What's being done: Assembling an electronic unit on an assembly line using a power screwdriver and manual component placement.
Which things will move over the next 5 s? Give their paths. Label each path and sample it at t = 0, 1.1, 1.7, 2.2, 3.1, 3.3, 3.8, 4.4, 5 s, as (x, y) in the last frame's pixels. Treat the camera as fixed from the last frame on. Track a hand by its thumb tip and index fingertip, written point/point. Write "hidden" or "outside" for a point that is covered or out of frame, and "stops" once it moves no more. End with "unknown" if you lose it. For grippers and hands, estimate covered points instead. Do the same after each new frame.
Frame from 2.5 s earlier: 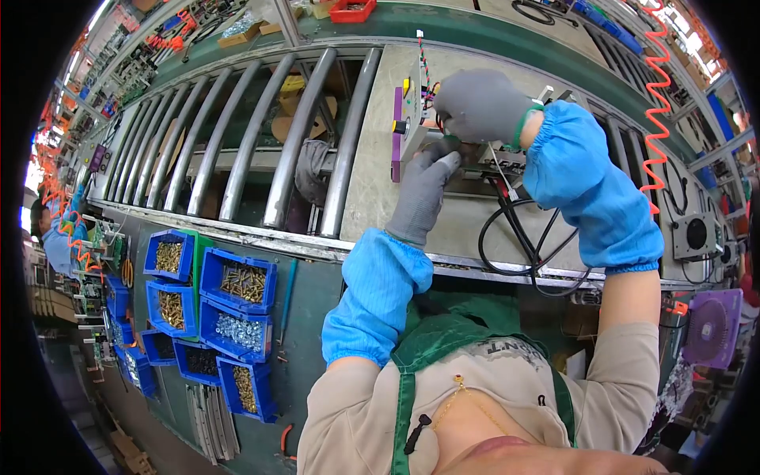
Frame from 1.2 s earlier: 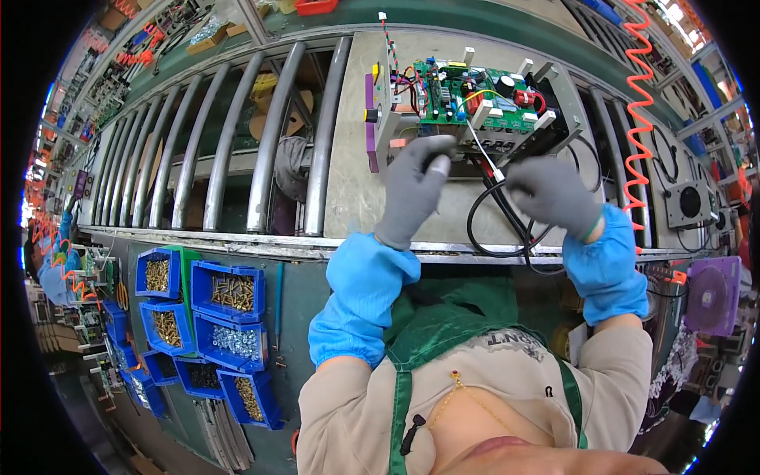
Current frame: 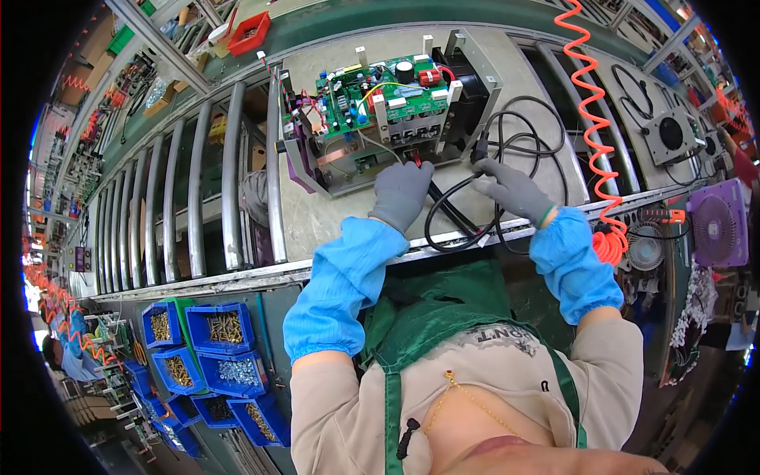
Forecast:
open electronic unit with green circuit board: (386, 116) (386, 116) (386, 116) (386, 116) (386, 104) (383, 106) (364, 119) (381, 117) (379, 113)
black power cord: (499, 190) (453, 35) stops
white connector with red and black wires: (425, 178) (425, 177) (387, 108) (375, 174) (382, 134) (372, 113) (360, 109) (368, 113) (358, 111)
left hand: (416, 188)/(421, 174) (434, 177)/(426, 159) (376, 157)/(366, 126) (385, 180)/(379, 163) (367, 97)/(365, 80) (353, 90)/(352, 78) (339, 98)/(336, 84) (366, 115)/(360, 106) (373, 133)/(384, 130)
right hand: (479, 189)/(481, 175) (424, 190)/(408, 169) (406, 131)/(383, 99) (393, 189)/(393, 177) (404, 132)/(389, 125) (393, 118)/(385, 111) (369, 91)/(376, 79) (375, 95)/(377, 81) (371, 90)/(381, 79)

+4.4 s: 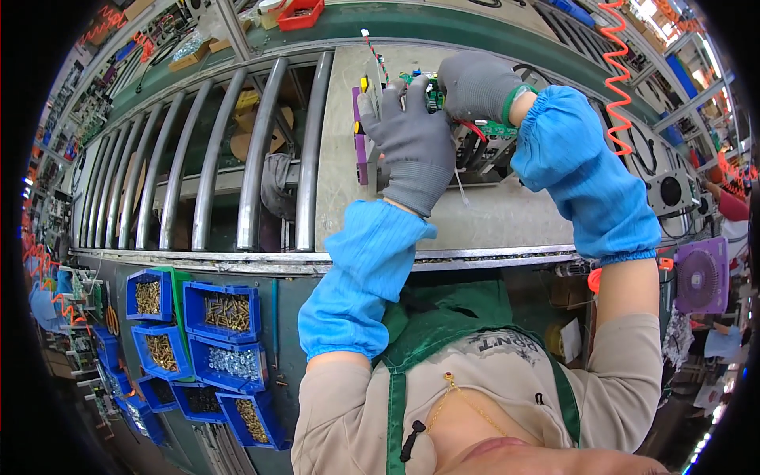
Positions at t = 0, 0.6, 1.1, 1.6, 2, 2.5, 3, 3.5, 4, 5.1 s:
white connector with red and black wires: (463, 122) (453, 117) (451, 115) (451, 114) (461, 124) (465, 126) (472, 126) (479, 128) (478, 127) (474, 121)
left hand: (447, 122)/(443, 112) (445, 141)/(449, 141) (448, 138)/(452, 143) (450, 127)/(450, 129) (455, 127)/(451, 126) (456, 137)/(449, 128) (459, 137)/(455, 130) (462, 136)/(461, 132) (459, 135)/(459, 131) (471, 125)/(454, 117)
right hand: (457, 106)/(457, 94) (454, 101)/(461, 94) (451, 100)/(456, 92) (449, 105)/(456, 103) (455, 100)/(455, 97) (451, 98)/(448, 94) (461, 100)/(457, 94) (471, 102)/(467, 98) (471, 104)/(468, 101) (475, 115)/(475, 109)

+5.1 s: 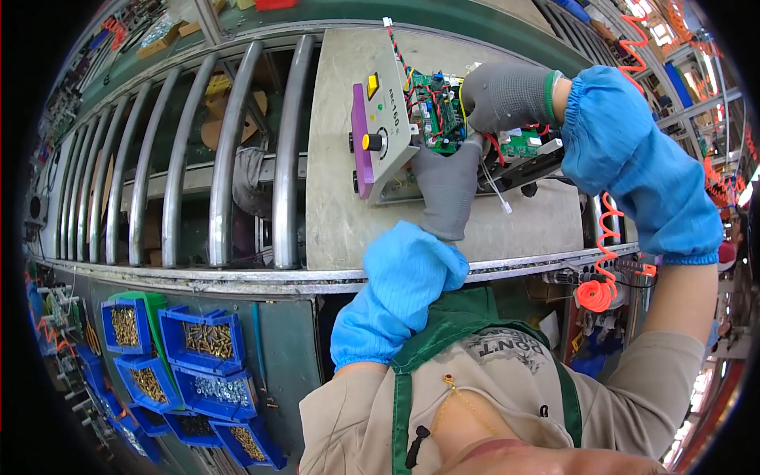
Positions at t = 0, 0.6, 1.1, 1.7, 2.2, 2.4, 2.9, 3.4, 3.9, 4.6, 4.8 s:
open electronic unit with green circuit board: (457, 133) (463, 138) (455, 133) (444, 131) (414, 127) (405, 127) (418, 127) stops
white connector with red and black wires: (488, 138) (500, 151) (490, 136) (433, 129) stops
pneumatic screwdriver with orange coiled hose: hidden hidden hidden hidden hidden (566, 275) (551, 285) (496, 296) (470, 273) (468, 292) (462, 295)
left hand: (477, 135)/(457, 122) (465, 140)/(449, 129) (438, 179)/(425, 162) (377, 174)/(352, 148) (328, 172)/(307, 150) (321, 176)/(297, 155) (510, 297)/(510, 259) (479, 283)/(491, 253) (414, 241)/(417, 209) (205, 333)/(195, 324) (208, 331)/(200, 322)
right hand: (482, 123)/(480, 114) (488, 136)/(489, 125) (474, 124)/(477, 124) (507, 123)/(503, 114) (532, 263)/(535, 251) (549, 277)/(558, 264) (570, 289)/(564, 274) (495, 324)/(477, 280) (481, 300)/(464, 241) (480, 324)/(455, 260) (477, 329)/(450, 265)

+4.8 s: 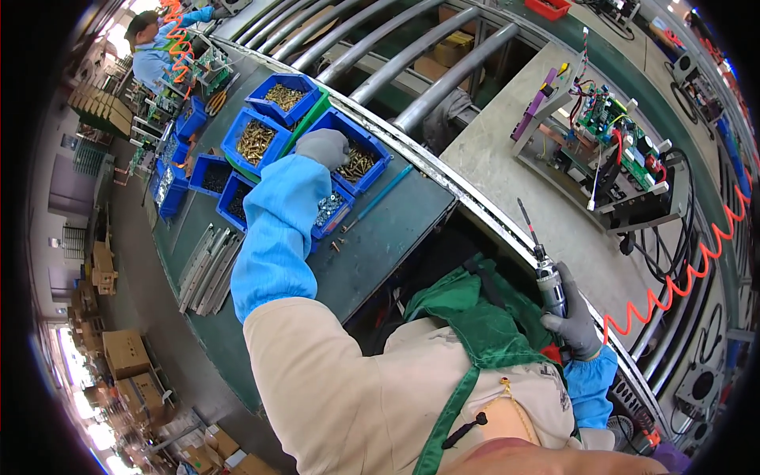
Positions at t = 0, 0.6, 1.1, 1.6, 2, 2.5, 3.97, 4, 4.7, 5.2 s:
pneumatic screwdriver with orange coiled hose: (552, 292) (558, 293) (553, 303) (551, 303) (554, 307) (549, 282) (641, 363) (644, 366) (648, 364) (633, 346)
brass screw: hidden (495, 194) (512, 201) (531, 201) (542, 204) (514, 163) hidden hidden hidden (694, 255)
long silver metal bar: hidden hidden hidden hidden hidden hidden (573, 128) (575, 122) (625, 153) (619, 140)
left hand: (342, 164)/(339, 156) (492, 200)/(487, 189) (516, 196)/(519, 189) (529, 190)/(532, 191) (534, 193)/(539, 196) (237, 252)/(231, 247) (574, 136)/(578, 132) (581, 135)/(585, 130) (617, 143)/(617, 134) (612, 128)/(611, 127)
right hand: (544, 324)/(558, 267) (554, 330)/(564, 267) (546, 335)/(563, 275) (539, 341)/(558, 282) (545, 339)/(561, 275) (543, 319)/(557, 249) (617, 385)/(660, 348) (619, 388)/(660, 351) (621, 379)/(663, 346) (608, 378)/(651, 325)

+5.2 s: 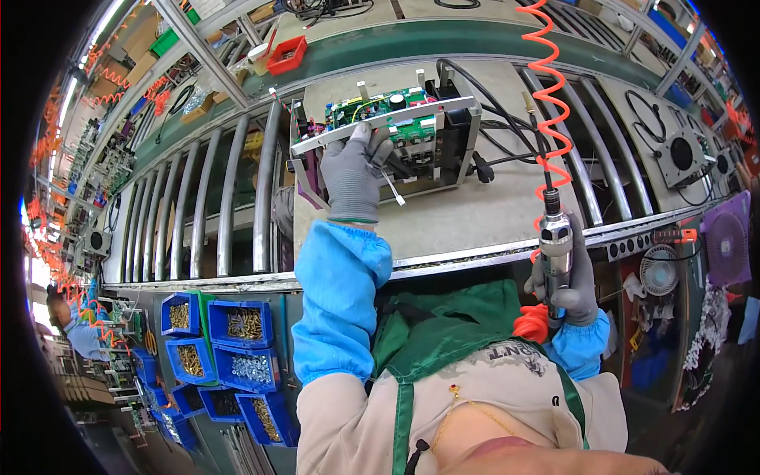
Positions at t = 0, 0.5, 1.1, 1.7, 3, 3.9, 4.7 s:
pneumatic screwdriver with orange coiled hose: (556, 247) (457, 152) (429, 130) (453, 219) (509, 237) (553, 203) (535, 221)
brass screw: (531, 119) (383, 30) (357, 19) (363, 112) (443, 124) hidden hidden
left hand: (359, 126)/(361, 124) (362, 132)/(364, 125) (350, 136)/(351, 113) (358, 138)/(366, 123) (356, 134)/(373, 118) (287, 274)/(274, 257) (224, 341)/(222, 336)
right hand: (555, 298)/(560, 209) (466, 190)/(445, 130) (426, 165)/(423, 104) (464, 266)/(439, 185) (521, 262)/(510, 201) (591, 228)/(555, 200) (559, 244)/(531, 207)

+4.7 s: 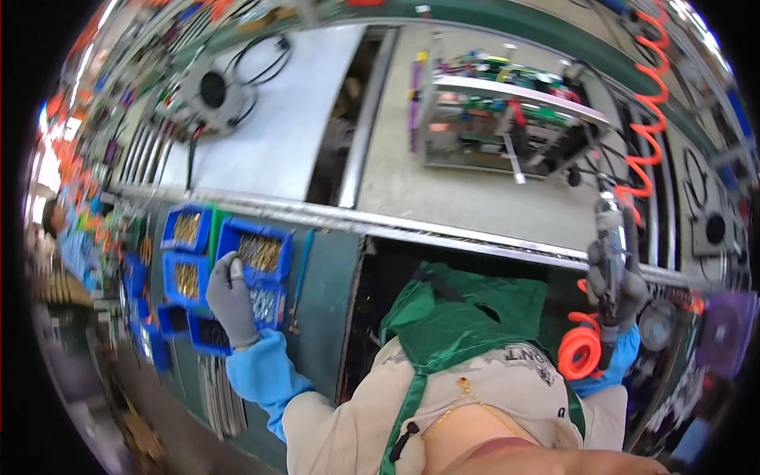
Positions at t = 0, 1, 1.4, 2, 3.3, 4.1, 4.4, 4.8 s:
pneumatic screwdriver with orange coiled hose: (610, 243) (613, 247) (613, 249) (612, 245) (605, 250) (591, 275) (578, 269) (574, 267)
brass screw: hidden (594, 124) (597, 125) (605, 126) (608, 132) hidden hidden hidden
long silver metal bar: (522, 94) (539, 104) (541, 106) (544, 104) stops
left hand: (239, 263)/(236, 256) (573, 111)/(583, 107) (573, 115)/(584, 110) (576, 121)/(588, 111) (581, 127)/(584, 114) (591, 210)/(623, 218) (582, 222)/(602, 230) (572, 222)/(596, 226)
right hand: (626, 274)/(608, 229) (631, 283)/(613, 218) (625, 285)/(614, 217) (616, 286)/(614, 214) (601, 284)/(611, 218) (605, 253)/(598, 228) (590, 284)/(566, 282) (580, 300)/(567, 250)

